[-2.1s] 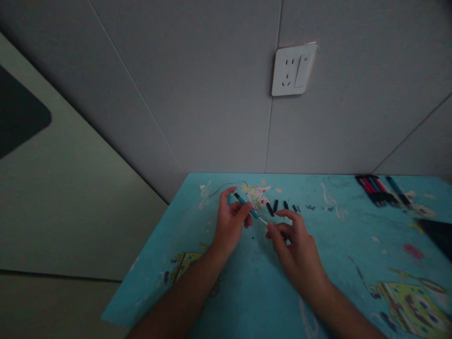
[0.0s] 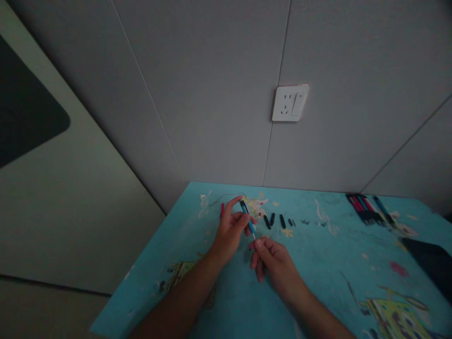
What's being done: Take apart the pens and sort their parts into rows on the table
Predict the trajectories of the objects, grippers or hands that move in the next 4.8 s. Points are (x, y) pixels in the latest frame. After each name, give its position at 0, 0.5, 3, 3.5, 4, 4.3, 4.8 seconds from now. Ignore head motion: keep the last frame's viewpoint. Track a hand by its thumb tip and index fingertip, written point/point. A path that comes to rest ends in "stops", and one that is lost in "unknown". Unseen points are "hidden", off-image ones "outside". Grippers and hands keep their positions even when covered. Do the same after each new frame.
blue pen barrel: (248, 217) (230, 206) (236, 215) stops
white ink refill: (254, 237) (252, 223) hidden hidden hidden (253, 214) (253, 214)
left hand: (252, 216)/(244, 199) (234, 203)/(225, 192) (257, 229)/(259, 225) (248, 230)/(256, 227) (251, 230)/(257, 227) (253, 230)/(257, 227) (250, 233)/(258, 229)

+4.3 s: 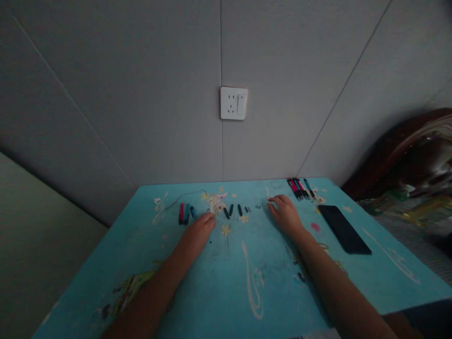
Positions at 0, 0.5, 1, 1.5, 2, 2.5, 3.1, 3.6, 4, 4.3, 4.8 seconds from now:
red pen: (293, 189) (293, 189) (293, 189) (293, 189) (293, 189) (293, 188) (279, 197) (282, 198) (232, 224) (230, 231) (229, 233)
left hand: (213, 223)/(218, 220) (210, 227)/(218, 221) (213, 226)/(219, 223) (212, 226)/(218, 223) (209, 226)/(217, 222) (215, 226)/(219, 223) (219, 226)/(223, 224) (219, 226)/(224, 224) (227, 235)/(229, 218) (226, 236)/(226, 231) (224, 236)/(226, 234)
right hand: (268, 202)/(267, 199) (270, 206)/(267, 205) (262, 208)/(260, 206) (275, 201)/(273, 199) (279, 200)/(279, 196) (297, 198)/(300, 197) (288, 198)/(290, 199) (291, 202)/(292, 201) (248, 226)/(244, 224) (246, 226)/(247, 236) (246, 227)/(247, 237)

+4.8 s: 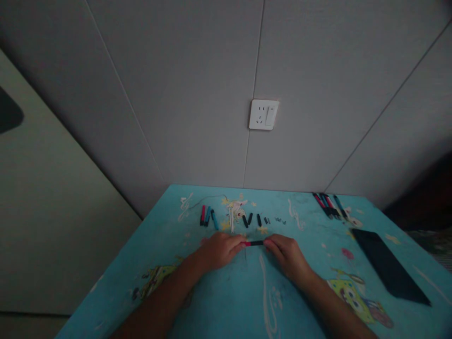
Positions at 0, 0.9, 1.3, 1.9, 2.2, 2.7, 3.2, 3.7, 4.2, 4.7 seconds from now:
small pen tip cone: hidden hidden hidden (258, 244) (265, 238) (275, 228) (287, 223) stops
left hand: (243, 247)/(245, 245) (247, 250)/(248, 246) (245, 248)/(246, 245) (248, 249)/(248, 244) (247, 250)/(247, 245) (245, 245)/(247, 238) (246, 245)/(244, 243) (246, 246)/(246, 242) (246, 252)/(244, 253) (247, 253)/(246, 260)
right hand: (267, 241)/(267, 252) (261, 245)/(261, 256) (257, 250)/(253, 242) (260, 241)/(255, 245) (258, 244)/(254, 243) (277, 232)/(272, 228) (292, 228)/(289, 224) (286, 223)/(288, 217) (255, 251)/(255, 258) (251, 256)/(253, 253)

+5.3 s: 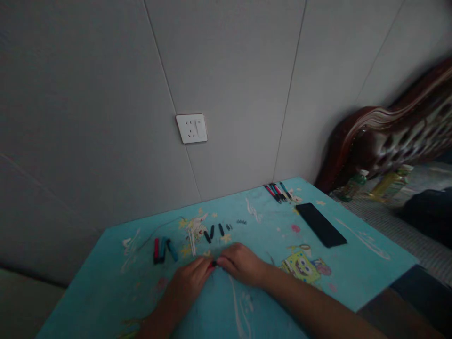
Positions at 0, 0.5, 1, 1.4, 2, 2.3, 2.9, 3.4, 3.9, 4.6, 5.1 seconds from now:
red pen: (212, 265) (211, 264) (212, 262) (208, 257) (198, 248) (195, 245) (207, 254) (213, 256) stops
black pen grip section: hidden (220, 261) (221, 259) (228, 246) (230, 240) (229, 234) (222, 236) (216, 228) hidden hidden hidden
left hand: (211, 268)/(215, 262) (213, 268)/(213, 265) (211, 267)/(213, 261) (205, 262)/(208, 259) (196, 253)/(198, 253) (193, 251)/(196, 251) (204, 259)/(208, 255) (209, 263)/(212, 261) stops
right hand: (219, 264)/(219, 264) (219, 266)/(213, 258) (219, 264)/(213, 256) (228, 249)/(222, 248) (230, 243)/(225, 240) (226, 236)/(221, 231) (219, 237)/(216, 228) (211, 241)/(208, 233) (212, 240)/(205, 233) (215, 237)/(217, 236) (215, 237)/(212, 233)

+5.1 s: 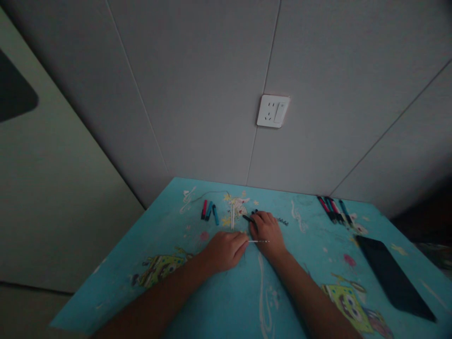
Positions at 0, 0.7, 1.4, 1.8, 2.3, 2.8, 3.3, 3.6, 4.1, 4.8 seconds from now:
right hand: (253, 223)/(251, 217) (253, 223)/(251, 220) (255, 221)/(258, 222) (254, 221)/(252, 213) (253, 221)/(251, 213) (254, 220)/(250, 214) (261, 224)/(251, 214) (267, 224)/(258, 216) (264, 223)/(259, 216) (260, 224)/(256, 218)

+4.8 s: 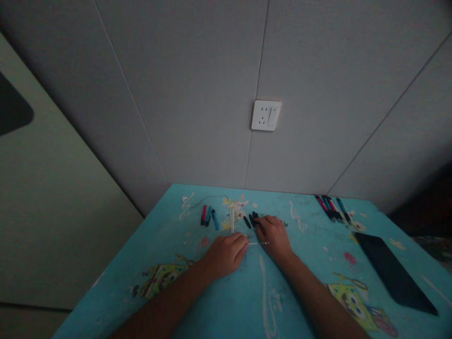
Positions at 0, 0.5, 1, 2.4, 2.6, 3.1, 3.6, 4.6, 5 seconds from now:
red pen: (249, 244) (249, 239) (247, 229) (249, 222) (246, 221) (242, 223) (247, 227) stops
black pen grip section: (247, 222) (243, 223) (243, 222) (241, 216) stops
black pen grip section: (251, 219) (251, 220) (252, 220) (247, 217) (244, 216) (242, 216) (245, 217) stops
left hand: (247, 247)/(249, 248) (246, 243)/(248, 239) (244, 236)/(247, 227) (247, 227)/(250, 217) (244, 226)/(247, 219) (240, 227)/(242, 229) (245, 230)/(249, 220) (241, 234)/(245, 232) (242, 233)/(245, 232)
right hand: (260, 226)/(256, 220) (259, 226)/(255, 219) (255, 227)/(253, 218) (252, 225)/(251, 222) (252, 225)/(250, 220) (273, 224)/(271, 223) (267, 227)/(264, 224) (279, 221)/(275, 217) (274, 223)/(273, 225)

